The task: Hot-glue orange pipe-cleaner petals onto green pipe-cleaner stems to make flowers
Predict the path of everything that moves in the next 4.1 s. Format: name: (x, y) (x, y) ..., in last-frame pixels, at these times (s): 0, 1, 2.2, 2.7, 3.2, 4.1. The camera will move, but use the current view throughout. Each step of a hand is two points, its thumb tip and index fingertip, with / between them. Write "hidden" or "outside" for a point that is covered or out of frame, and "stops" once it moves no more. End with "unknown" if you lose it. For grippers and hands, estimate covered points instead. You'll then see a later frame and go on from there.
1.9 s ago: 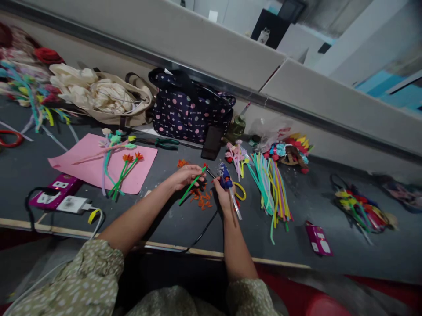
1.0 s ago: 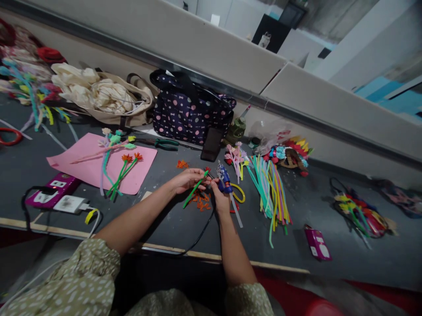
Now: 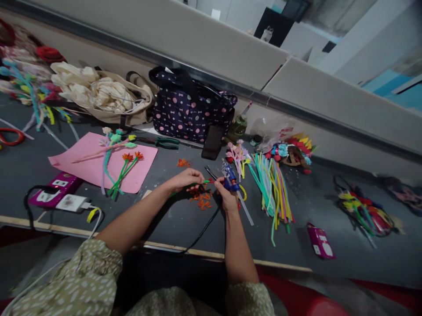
green pipe-cleaner stem with orange tip: (193, 186) (196, 187) (193, 172) (192, 170) (188, 172) (189, 173)
blue hot glue gun: (230, 178) (226, 179) (237, 182) (234, 182) (222, 185) (219, 184)
left hand: (204, 183)/(203, 184) (203, 185)/(204, 186) (202, 172)/(201, 171) (199, 166)/(198, 166) (198, 162)/(196, 162) (199, 162)/(198, 165)
right hand: (216, 182)/(217, 182) (213, 182)/(216, 182) (224, 179)/(224, 181) (221, 180)/(220, 181) (212, 187)/(210, 186) (208, 185)/(208, 187)

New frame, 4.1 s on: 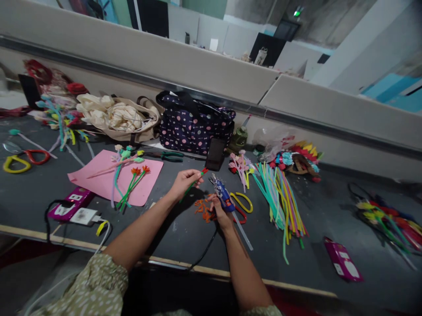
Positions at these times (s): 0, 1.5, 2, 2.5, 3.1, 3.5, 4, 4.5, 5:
green pipe-cleaner stem with orange tip: (193, 184) (197, 193) (197, 193) (197, 193) (197, 193) (195, 190) (188, 186) (190, 188) (194, 197)
blue hot glue gun: (223, 195) (219, 196) (220, 196) (220, 196) (219, 196) (225, 194) (215, 191) (224, 190) (236, 189)
left hand: (202, 174)/(202, 176) (206, 179)/(205, 179) (207, 179)/(205, 179) (207, 179)/(205, 179) (206, 179)/(205, 179) (203, 175)/(201, 175) (195, 169)/(193, 170) (198, 172)/(196, 173) (207, 182)/(205, 183)

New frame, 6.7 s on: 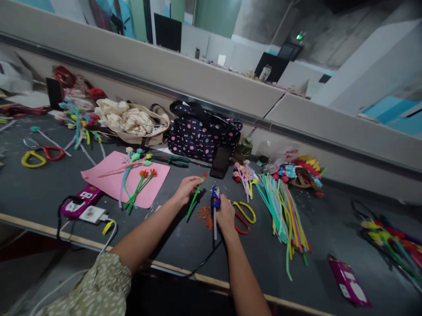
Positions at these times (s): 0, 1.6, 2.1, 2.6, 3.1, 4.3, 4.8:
green pipe-cleaner stem with orange tip: (195, 196) (197, 208) (198, 212) (198, 213) (197, 212) (199, 209) (197, 200)
blue hot glue gun: (216, 197) (243, 202) (243, 200) (242, 201) (240, 199) (243, 201) (233, 198)
left hand: (206, 180)/(203, 181) (216, 199)/(213, 199) (219, 205)/(216, 203) (218, 203)/(216, 203) (219, 204)/(216, 204) (218, 198)/(216, 198) (213, 188)/(211, 188)
right hand: (216, 202)/(216, 201) (227, 198)/(229, 198) (227, 197)/(230, 197) (225, 197)/(228, 198) (225, 198)/(226, 198) (228, 197)/(229, 197) (222, 200)/(225, 201)

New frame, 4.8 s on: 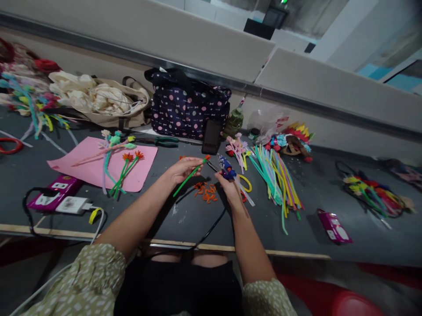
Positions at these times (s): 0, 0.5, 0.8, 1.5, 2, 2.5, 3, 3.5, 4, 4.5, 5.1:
blue hot glue gun: (227, 169) (216, 173) (214, 173) (219, 172) (220, 171) (219, 174) (221, 172) stops
left hand: (205, 162)/(203, 162) (196, 155)/(195, 155) (196, 155)/(195, 154) (203, 157)/(199, 158) (204, 158)/(200, 160) (203, 158)/(203, 159) (205, 160)/(203, 160) stops
right hand: (216, 173)/(219, 174) (214, 182)/(215, 179) (214, 183)/(213, 179) (213, 179)/(214, 178) (211, 176)/(214, 175) (209, 178)/(211, 177) stops

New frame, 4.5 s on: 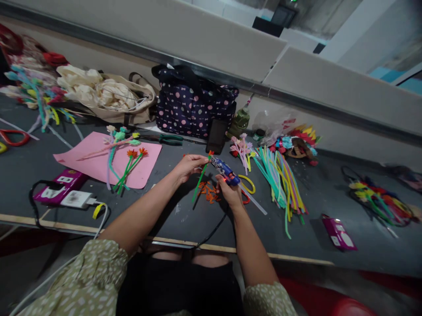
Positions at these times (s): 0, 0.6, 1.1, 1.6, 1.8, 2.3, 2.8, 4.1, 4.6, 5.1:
green pipe-cleaner stem with orange tip: (200, 178) (201, 178) (201, 177) (195, 172) (195, 172) (192, 169) (192, 169) (193, 183) stops
blue hot glue gun: (226, 171) (226, 171) (225, 171) (232, 168) (227, 170) (217, 173) (215, 174) (245, 169) (242, 171) (238, 170)
left hand: (210, 160)/(209, 161) (211, 160)/(209, 161) (210, 160)/(209, 160) (206, 155)/(204, 156) (207, 155)/(203, 156) (202, 151)/(198, 153) (202, 151)/(199, 153) (214, 173)/(211, 175) (216, 176)/(213, 178) (217, 177)/(214, 179)
right hand: (215, 175)/(217, 177) (215, 176)/(217, 179) (215, 175)/(217, 180) (222, 174)/(225, 175) (221, 177)/(223, 176) (215, 183)/(218, 178) (215, 184)/(217, 179) (228, 169)/(231, 170) (225, 170)/(228, 171) (224, 171)/(225, 173)

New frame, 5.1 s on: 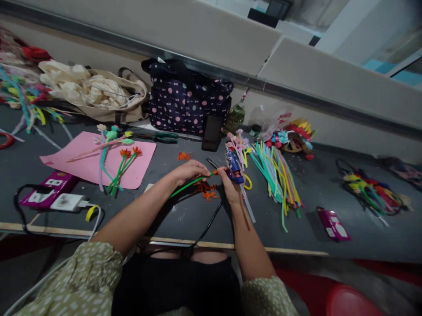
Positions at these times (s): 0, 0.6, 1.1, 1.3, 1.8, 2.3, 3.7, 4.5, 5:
green pipe-cleaner stem with orange tip: (191, 183) (191, 184) (193, 180) (192, 178) stops
blue hot glue gun: (234, 167) (232, 169) (238, 167) (240, 167) (225, 168) hidden (223, 169) stops
orange pipe-cleaner petal: (216, 172) (216, 172) (215, 162) (212, 158) (205, 148) stops
left hand: (212, 175)/(209, 177) (213, 176)/(209, 177) (212, 168)/(208, 169) (209, 164)/(205, 164) (205, 155)/(202, 156) stops

